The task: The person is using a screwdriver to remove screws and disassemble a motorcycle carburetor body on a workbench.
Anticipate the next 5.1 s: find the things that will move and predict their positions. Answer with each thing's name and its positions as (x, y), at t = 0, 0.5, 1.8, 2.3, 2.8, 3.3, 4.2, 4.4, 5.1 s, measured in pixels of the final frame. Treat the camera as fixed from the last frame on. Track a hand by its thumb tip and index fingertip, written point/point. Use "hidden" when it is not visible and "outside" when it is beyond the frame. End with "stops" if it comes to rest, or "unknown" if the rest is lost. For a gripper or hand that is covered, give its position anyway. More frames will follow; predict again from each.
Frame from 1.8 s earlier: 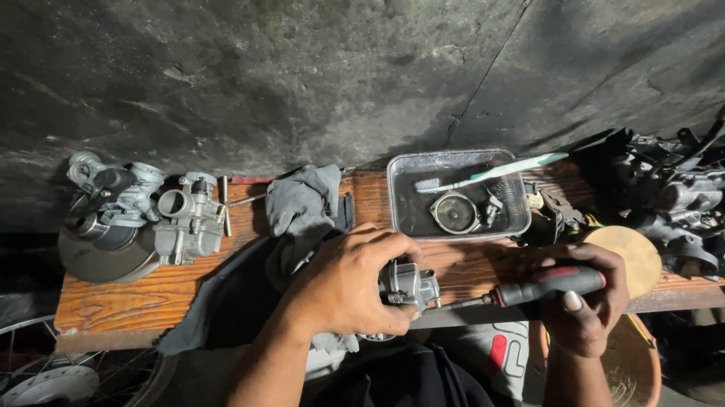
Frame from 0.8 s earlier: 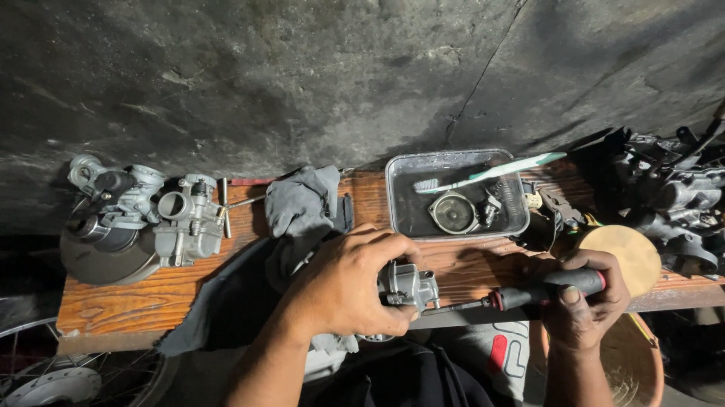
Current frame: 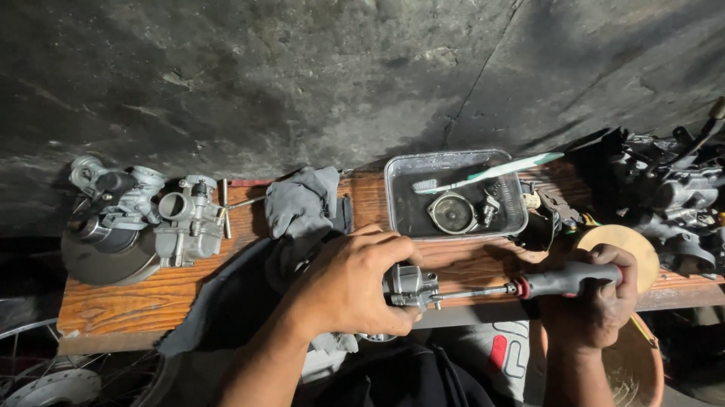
red and black screwdriver: (532, 285) (521, 283) (514, 282) (522, 287) (509, 287) (503, 288) (498, 287) (501, 289) (501, 292)
silver carburetor body: (392, 289) (392, 290) (387, 285) (389, 288) (380, 285) stops
left hand: (411, 316)/(420, 270) (411, 317)/(416, 270) (423, 309)/(378, 248) (420, 305)/(399, 265) (407, 301)/(393, 275) (415, 301)/(391, 283) (408, 294)/(384, 276) (406, 294)/(385, 277) (414, 295)/(390, 280)
right hand: (612, 292)/(593, 265) (593, 288)/(582, 260) (583, 294)/(577, 262) (594, 294)/(584, 265) (567, 291)/(562, 260) (570, 293)/(559, 253) (560, 283)/(566, 251) (565, 288)/(565, 248) (573, 287)/(566, 249)

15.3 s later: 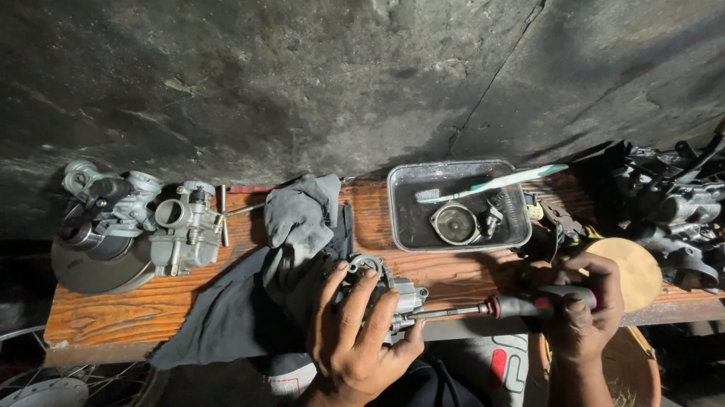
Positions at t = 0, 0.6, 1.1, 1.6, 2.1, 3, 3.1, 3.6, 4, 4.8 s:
right hand: (578, 300)/(568, 267) (571, 300)/(574, 267) (569, 310)/(574, 263) (570, 299)/(569, 262) (571, 299)/(569, 263) (569, 305)/(569, 264) (571, 313)/(573, 264) (577, 300)/(565, 265) (569, 303)/(570, 267) (570, 302)/(566, 266)

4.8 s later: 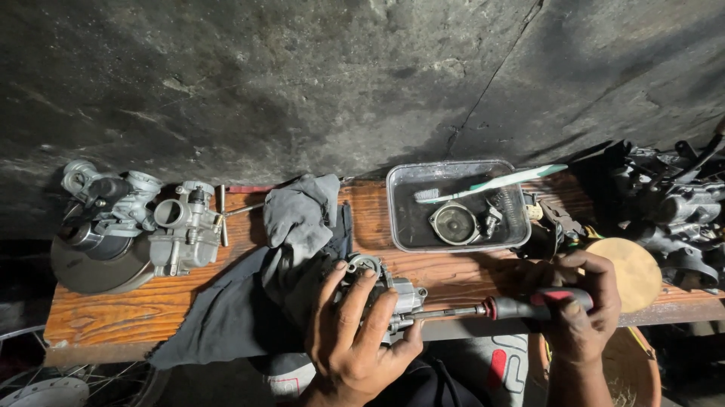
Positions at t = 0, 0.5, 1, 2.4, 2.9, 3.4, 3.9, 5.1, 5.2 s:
right hand: (569, 302)/(566, 266) (576, 300)/(573, 262) (566, 304)/(575, 261) (575, 309)/(569, 266) (583, 293)/(563, 268) (568, 302)/(570, 264) (569, 306)/(569, 262) (569, 296)/(563, 263) (573, 296)/(562, 265)

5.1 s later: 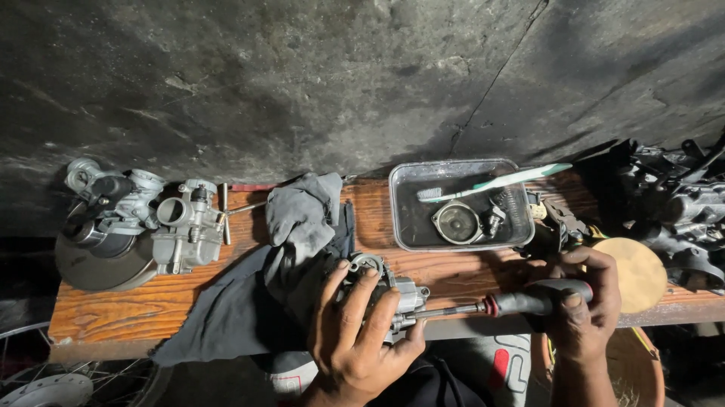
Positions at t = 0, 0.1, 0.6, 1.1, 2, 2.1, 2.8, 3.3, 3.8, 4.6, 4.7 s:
red and black screwdriver: (502, 304) (501, 305) (501, 305) (501, 303) (499, 300) (499, 301) (498, 297) (497, 299) (504, 298) (514, 269) (510, 268)
silver carburetor body: (382, 297) (381, 296) (381, 296) (381, 296) (380, 296) (379, 293) (380, 294) (380, 293) (388, 294) (372, 284) (370, 283)
left hand: (418, 316)/(396, 293) (418, 316)/(396, 293) (420, 317)/(395, 293) (420, 318)/(396, 294) (420, 315)/(394, 294) (421, 317)/(394, 293) (414, 309)/(395, 292) (412, 306)/(393, 292) (430, 326)/(400, 299) (409, 305)/(352, 295) (408, 307)/(343, 275)
right hand: (573, 296)/(567, 263) (576, 296)/(565, 265) (568, 300)/(568, 264) (565, 308)/(570, 261) (562, 297)/(569, 262) (566, 297)/(569, 266) (559, 301)/(567, 263) (558, 300)/(560, 273) (568, 294)/(570, 277) (591, 282)/(590, 265) (586, 277)/(585, 262)

